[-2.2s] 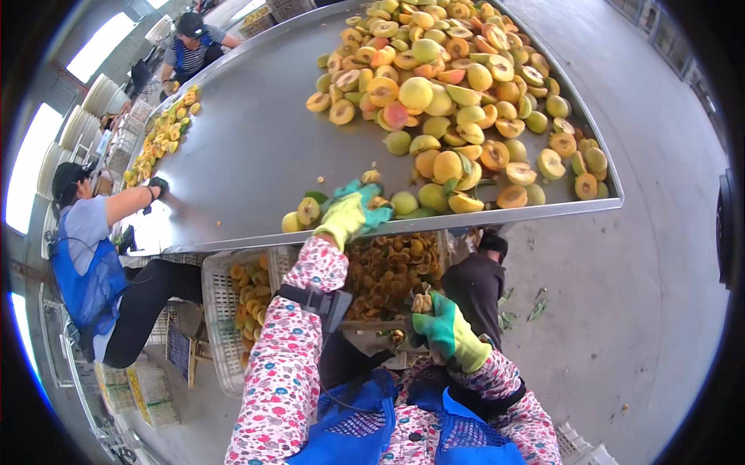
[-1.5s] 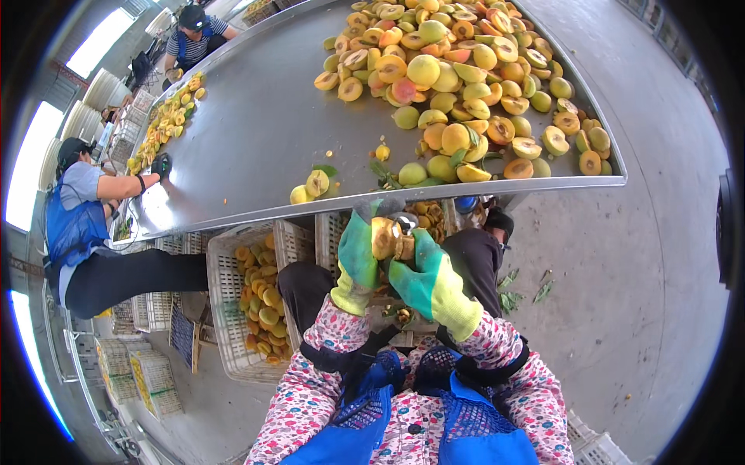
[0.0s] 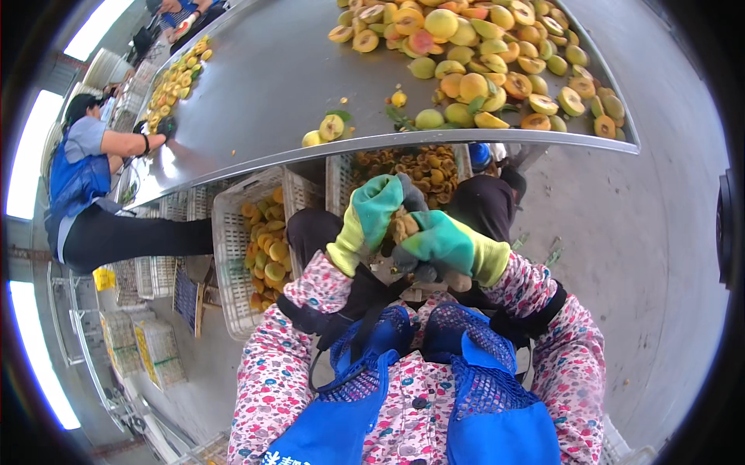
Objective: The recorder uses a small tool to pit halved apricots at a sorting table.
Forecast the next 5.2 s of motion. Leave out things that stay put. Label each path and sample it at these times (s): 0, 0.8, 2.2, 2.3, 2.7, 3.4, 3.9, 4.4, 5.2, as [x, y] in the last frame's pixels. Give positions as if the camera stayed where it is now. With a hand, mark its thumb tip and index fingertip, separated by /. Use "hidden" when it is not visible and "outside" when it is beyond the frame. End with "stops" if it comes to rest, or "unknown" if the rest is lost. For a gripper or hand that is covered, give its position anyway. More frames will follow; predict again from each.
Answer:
small metal pitting tool: [403, 227] [437, 211] [447, 179] [444, 188] [435, 211] [420, 218] [426, 231] [431, 247] [418, 211]
green-yellow apricot half: [428, 120] [428, 120] [411, 187] [411, 182] [396, 192] [409, 209] [418, 228] [419, 238] [352, 212]
left hand: [398, 179]/[411, 194] [413, 135]/[406, 114] [411, 198]/[402, 159] [408, 197]/[401, 156] [373, 164]/[417, 165] [388, 179]/[416, 178] [420, 186]/[439, 207] [422, 198]/[440, 216] [327, 190]/[347, 174]
right hand: [402, 253]/[398, 255] [428, 222]/[427, 225] [432, 192]/[441, 190] [426, 203]/[434, 198] [428, 233]/[439, 208] [425, 250]/[430, 221] [430, 268]/[435, 247] [431, 277]/[430, 278] [412, 233]/[414, 231]

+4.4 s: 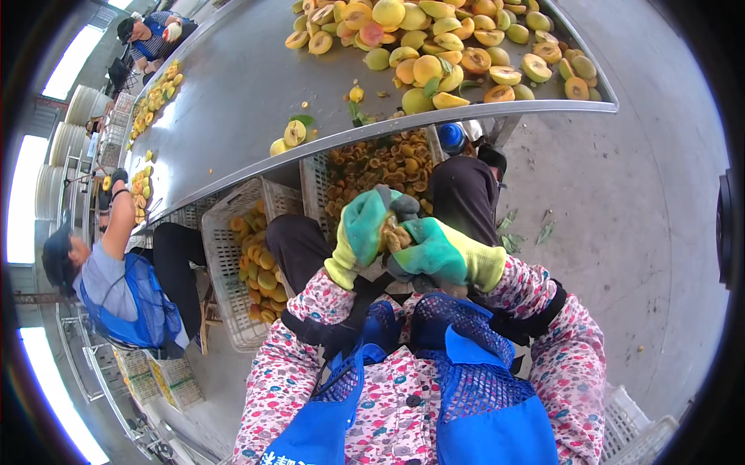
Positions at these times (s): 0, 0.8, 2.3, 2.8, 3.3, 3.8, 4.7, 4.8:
small metal pitting tool: [396, 237] [387, 202] [387, 164] [391, 184] [394, 204] [401, 229] [365, 225] [364, 229]
green-yellow apricot half: [388, 229] [318, 212] hidden hidden hidden hidden hidden hidden
yellow-orange apricot half: [427, 71] [427, 71] [376, 150] [383, 167] [391, 185] [388, 225] [358, 211] [351, 212]
left hand: [384, 188]/[408, 204] [290, 194]/[311, 175] [353, 142]/[386, 138] [370, 152]/[387, 145] [392, 145]/[410, 163] [394, 187]/[411, 198] [335, 187]/[348, 178] [325, 187]/[338, 178]
right hand: [399, 268]/[400, 268] [384, 225]/[387, 223] [393, 187]/[401, 161] [402, 213]/[404, 186] [399, 232]/[405, 211] [402, 254]/[400, 242] [373, 249]/[366, 256] [367, 250]/[360, 255]

